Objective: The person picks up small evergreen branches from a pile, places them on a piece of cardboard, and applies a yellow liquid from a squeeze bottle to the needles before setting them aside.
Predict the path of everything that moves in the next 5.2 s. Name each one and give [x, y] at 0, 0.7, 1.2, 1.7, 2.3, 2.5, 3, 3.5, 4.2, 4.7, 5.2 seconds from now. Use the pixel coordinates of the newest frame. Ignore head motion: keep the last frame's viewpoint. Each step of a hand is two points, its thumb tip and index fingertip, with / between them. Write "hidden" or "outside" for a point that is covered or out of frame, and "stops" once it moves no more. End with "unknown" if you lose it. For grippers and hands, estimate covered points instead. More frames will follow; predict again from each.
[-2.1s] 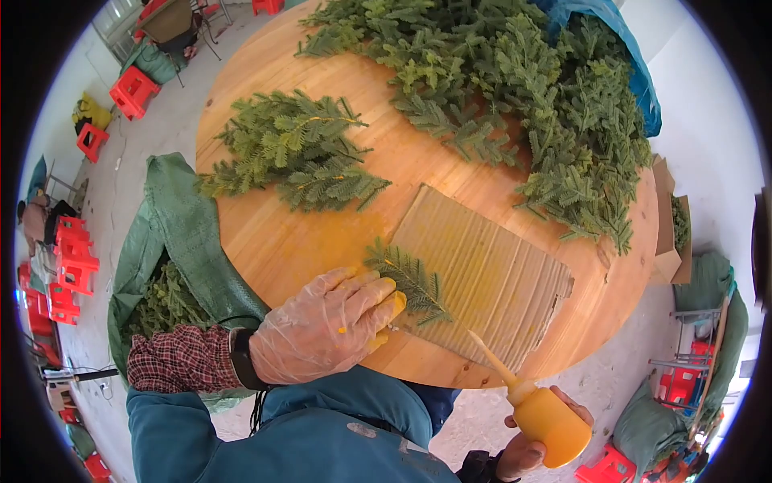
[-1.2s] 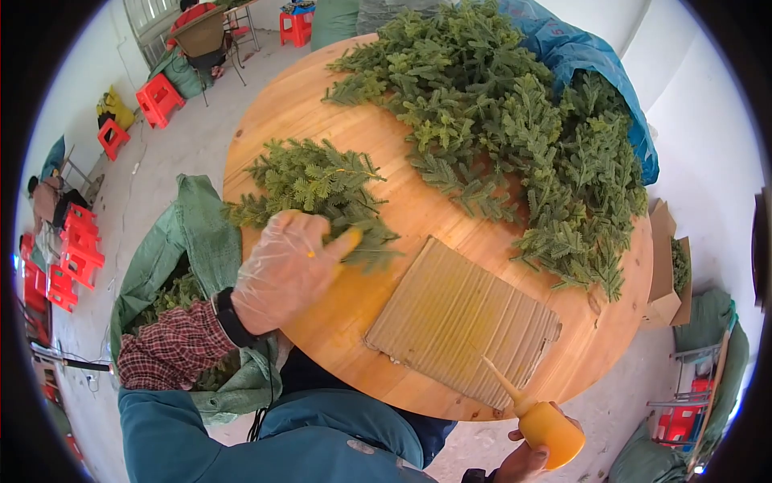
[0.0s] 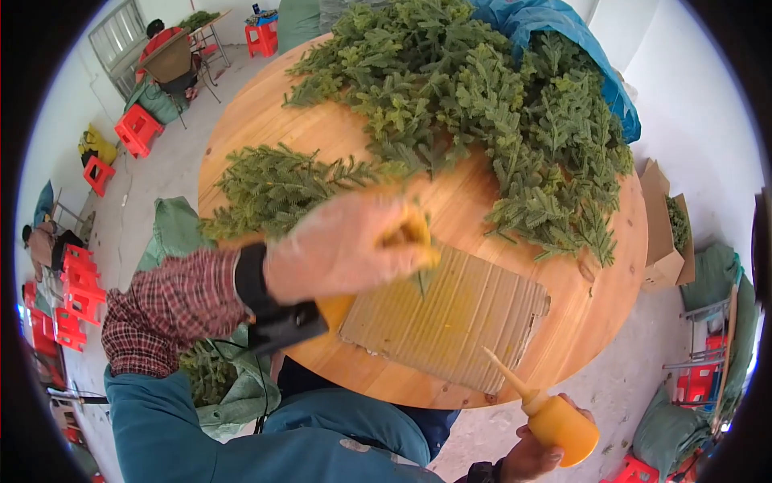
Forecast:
yellow squeeze bottle: [560, 426] [561, 420] [561, 420] [533, 432] [481, 408] [473, 397] [473, 395] [479, 410] [502, 438] [514, 445] [547, 433]
small evergreen sprig: [419, 248] [410, 292] [415, 317] [398, 302] [399, 291] [398, 290] [396, 288] [398, 289] [402, 294] [404, 295] [417, 323]
left hand: [424, 253]/[409, 245] [382, 329]/[408, 296] [399, 335]/[411, 290] [361, 344]/[389, 318] [367, 338]/[392, 310] [366, 337]/[391, 311] [364, 337]/[391, 309] [365, 339]/[389, 309] [368, 339]/[391, 313] [368, 339]/[391, 310] [379, 310]/[405, 295]
right hand: [558, 451]/[576, 398] [569, 444]/[580, 399] [565, 443]/[579, 398] [535, 460]/[557, 404] [440, 438]/[522, 388] [433, 418]/[512, 378] [435, 414]/[509, 378] [442, 427]/[518, 395] [474, 459]/[538, 413] [491, 466]/[548, 422] [528, 458]/[568, 407]

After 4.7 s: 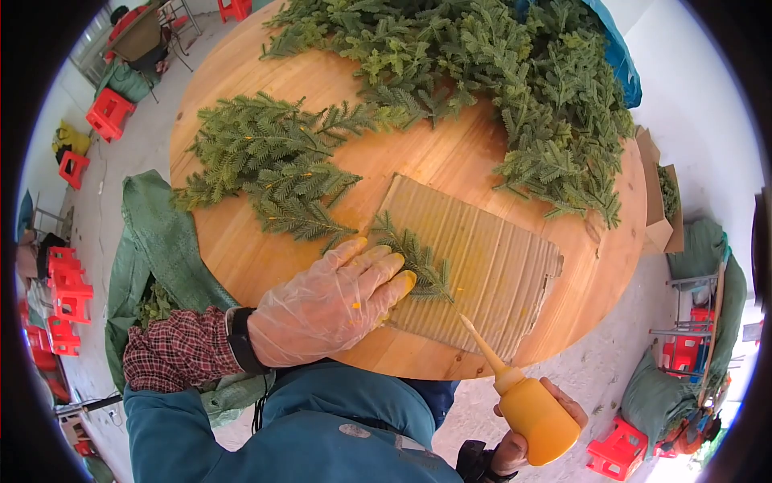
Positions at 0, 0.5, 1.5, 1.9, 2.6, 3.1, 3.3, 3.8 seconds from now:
yellow squeeze bottle: [537, 418] [569, 404] [572, 401] [573, 395] [575, 400] [574, 405] [576, 402] [581, 409]
small evergreen sprig: [414, 257] [431, 290] hidden hidden hidden hidden hidden hidden
evergreen sprig with pale tip: [364, 118] [364, 118] [373, 120] [368, 69] [238, 130] hidden hidden hidden
small evergreen sprig: hidden hidden hidden [402, 98] [402, 98] [419, 104] [421, 93] [455, 169]
left hand: [376, 311]/[400, 276] [387, 277]/[417, 258] [342, 112]/[341, 100] [316, 62]/[326, 67] [222, 129]/[220, 116] [386, 106]/[384, 102] [386, 84]/[385, 80] [420, 145]/[424, 134]
right hand: [520, 443]/[566, 391] [555, 431]/[587, 375] [569, 430]/[594, 388] [564, 425]/[588, 380] [565, 424]/[587, 380] [571, 428]/[593, 380] [569, 421]/[588, 374] [571, 419]/[588, 367]

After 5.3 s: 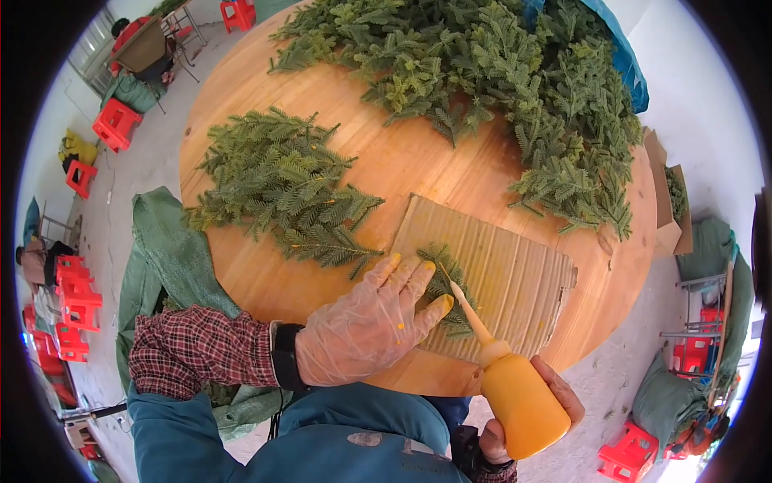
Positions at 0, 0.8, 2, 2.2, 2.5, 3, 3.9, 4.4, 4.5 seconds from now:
yellow squeeze bottle: [522, 401] [522, 414] [551, 442] [556, 444] [573, 443] [585, 423] [588, 419] [595, 422] [594, 422]
small evergreen sprig: [446, 287] [449, 288] [457, 292] [457, 292] [457, 297] [298, 126] hidden hidden hidden
left hand: [413, 329]/[436, 300] [410, 328]/[438, 297] [416, 329]/[434, 300] [417, 324]/[434, 298] [421, 313]/[436, 296] [255, 167]/[262, 139] [428, 125]/[425, 125] [460, 88]/[452, 85] [461, 86]/[453, 86]
right hand: [472, 426]/[558, 386] [485, 449]/[556, 392] [533, 465]/[578, 416] [530, 466]/[576, 424] [554, 470]/[592, 416] [570, 449]/[597, 398] [585, 441]/[603, 394] [590, 448]/[605, 399] [590, 447]/[604, 399]

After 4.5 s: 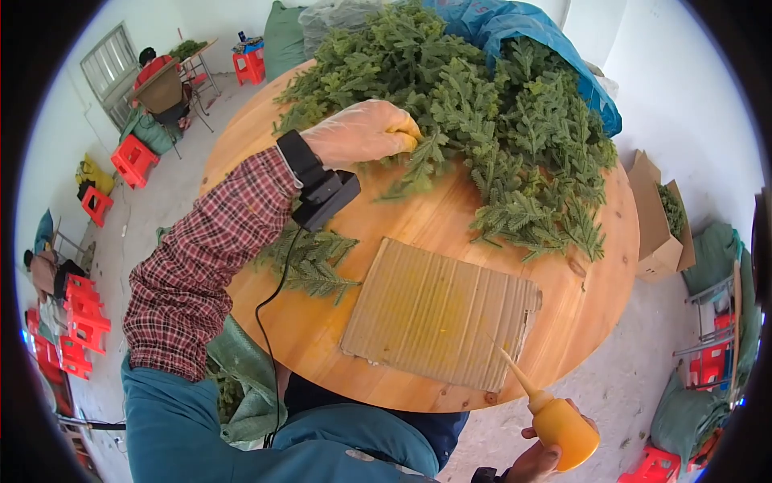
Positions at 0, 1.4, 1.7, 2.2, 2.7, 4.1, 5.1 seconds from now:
yellow squeeze bottle: [563, 432] [532, 391] [521, 379] [493, 371] [509, 393] [525, 443] [546, 404]
small evergreen sprig: [417, 169] [413, 303] [409, 300] [409, 298] [411, 302] [414, 305] [420, 305]
left hand: [408, 144]/[406, 144] [375, 361]/[396, 333] [373, 360]/[395, 330] [380, 359]/[394, 328] [381, 356]/[395, 328] [387, 361]/[396, 330] [384, 342]/[409, 316]
right hand: [555, 455]/[577, 410] [514, 415]/[559, 363] [499, 408]/[543, 351] [467, 397]/[521, 348] [479, 414]/[542, 368] [496, 467]/[553, 425] [533, 428]/[568, 376]

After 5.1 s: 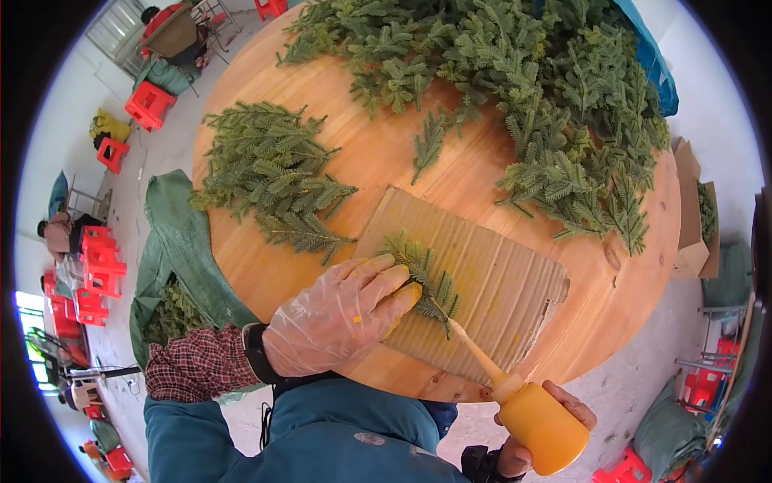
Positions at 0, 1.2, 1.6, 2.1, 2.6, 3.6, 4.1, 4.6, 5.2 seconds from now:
yellow squeeze bottle: [542, 425] [535, 449] [555, 452] [560, 456] [560, 434] [569, 432] [558, 428] [551, 424] [504, 426]
small evergreen sprig: [422, 278] [423, 279] [421, 301] [344, 199] [232, 145] hidden hidden hidden hidden
slender evergreen sprig: [428, 144] [428, 144] [428, 144] [428, 144] [428, 144] [361, 286] [360, 278] [378, 281] [406, 298]
left hand: [374, 317]/[406, 291] [390, 319]/[404, 287] [389, 292]/[407, 252] [274, 208]/[293, 168] [198, 153]/[213, 131] [375, 338]/[370, 289] [345, 346]/[369, 308] [354, 352]/[375, 316] [374, 295]/[379, 247]
right hand: [518, 455]/[575, 394] [516, 480]/[571, 418] outside/[591, 425] outside/[584, 425] [536, 457]/[573, 407] [561, 448]/[589, 396] [553, 452]/[586, 400] [545, 454]/[584, 393] [465, 461]/[547, 392]

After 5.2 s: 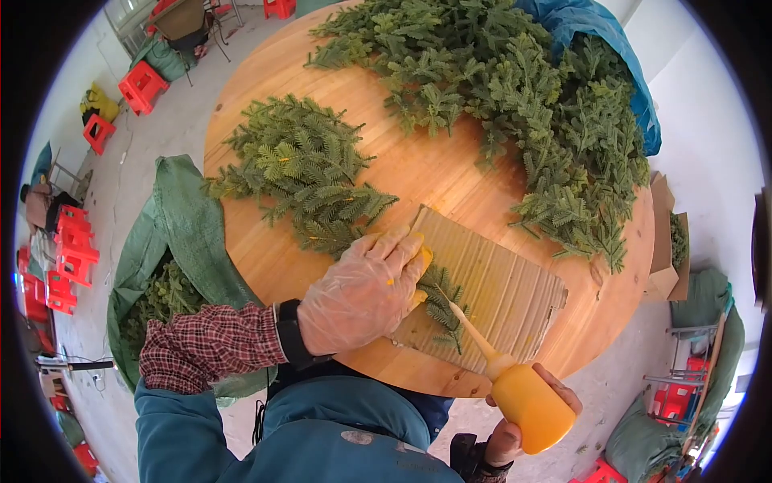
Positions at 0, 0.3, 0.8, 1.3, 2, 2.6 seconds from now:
yellow squeeze bottle: [531, 406] [524, 396] [519, 394] [522, 421] [520, 456] [558, 450]
left hand: [412, 298]/[420, 255] [410, 297]/[418, 257] [409, 294]/[415, 258] [410, 299]/[416, 259] [412, 303]/[417, 259] [410, 301]/[435, 252]
right hand: [511, 434]/[557, 379] [499, 425]/[554, 373] [487, 416]/[552, 377] [484, 444]/[552, 403] [497, 478]/[550, 433] [539, 477]/[571, 429]

